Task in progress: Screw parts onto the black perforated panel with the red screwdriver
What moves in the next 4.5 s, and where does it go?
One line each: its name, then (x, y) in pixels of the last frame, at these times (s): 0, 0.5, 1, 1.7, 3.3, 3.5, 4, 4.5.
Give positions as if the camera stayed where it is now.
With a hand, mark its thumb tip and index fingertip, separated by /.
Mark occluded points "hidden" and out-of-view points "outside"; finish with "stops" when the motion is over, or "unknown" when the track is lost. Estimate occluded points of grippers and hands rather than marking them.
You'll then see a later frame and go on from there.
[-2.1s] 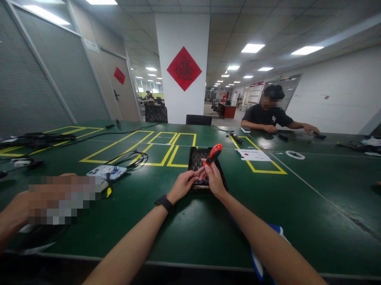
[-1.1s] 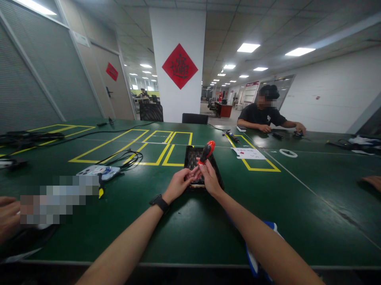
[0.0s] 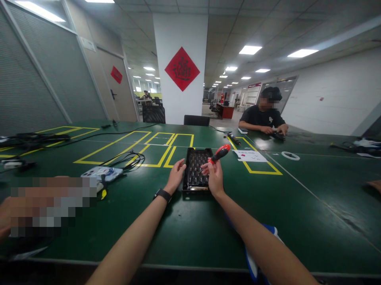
red and black screwdriver: (217, 156) (217, 163) (221, 162) (222, 164) hidden (225, 159) (222, 159) (227, 159)
left hand: (185, 166)/(186, 160) (186, 173)/(190, 165) (189, 173)/(189, 163) (193, 172)/(193, 169) (195, 172)/(199, 181) (198, 173)/(201, 183) stops

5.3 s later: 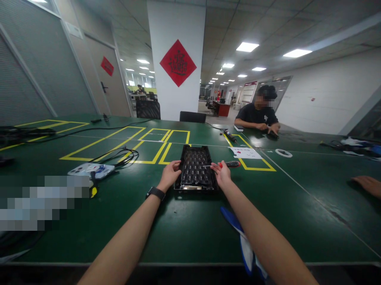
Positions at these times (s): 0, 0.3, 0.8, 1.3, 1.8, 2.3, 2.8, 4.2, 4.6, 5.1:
red and black screwdriver: (225, 165) (224, 154) (215, 152) (213, 153) stops
left hand: (180, 172)/(182, 162) (193, 169)/(193, 167) (201, 177)/(202, 177) (200, 177)/(200, 179) (199, 176)/(199, 180) (200, 177)/(198, 177) (201, 178)/(199, 177) stops
right hand: (223, 160)/(220, 164) (221, 156)/(216, 157) (212, 160)/(208, 157) (208, 162)/(205, 157) stops

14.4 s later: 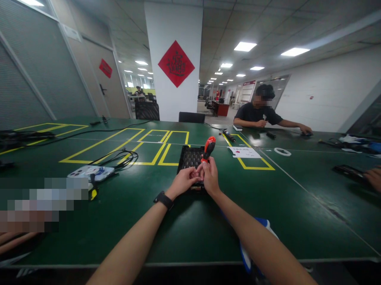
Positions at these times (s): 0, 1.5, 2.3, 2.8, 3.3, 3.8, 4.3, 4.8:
red and black screwdriver: (208, 151) (208, 153) (217, 159) (219, 160) (224, 158) (225, 158) (226, 159) (220, 158)
left hand: (201, 179)/(197, 178) (200, 179)/(197, 179) (189, 165)/(191, 164) (191, 166)/(193, 165) (195, 172)/(196, 167) (195, 171)/(195, 169) (196, 171)/(196, 171) (197, 174)/(197, 174)
right hand: (205, 163)/(203, 158) (204, 163)/(201, 159) (212, 159)/(213, 154) (213, 160)/(214, 157) (220, 158)/(219, 158) (221, 158)/(220, 159) (220, 159)/(220, 159) (214, 159)/(213, 159)

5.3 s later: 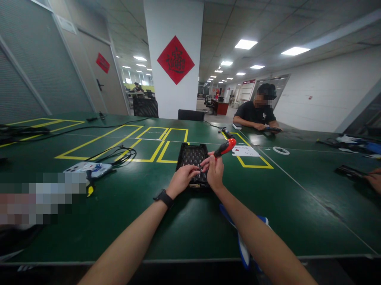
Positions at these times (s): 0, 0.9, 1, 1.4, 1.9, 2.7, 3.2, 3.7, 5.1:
red and black screwdriver: (219, 152) (214, 154) (214, 154) (215, 154) (216, 155) (217, 155) (215, 150) hidden (212, 149)
left hand: (199, 172)/(200, 170) (197, 167)/(199, 181) (197, 168)/(199, 182) (195, 167)/(198, 181) (194, 166)/(198, 180) (197, 168)/(197, 183) (204, 177)/(200, 176) (201, 179)/(200, 179) (200, 177)/(201, 178)

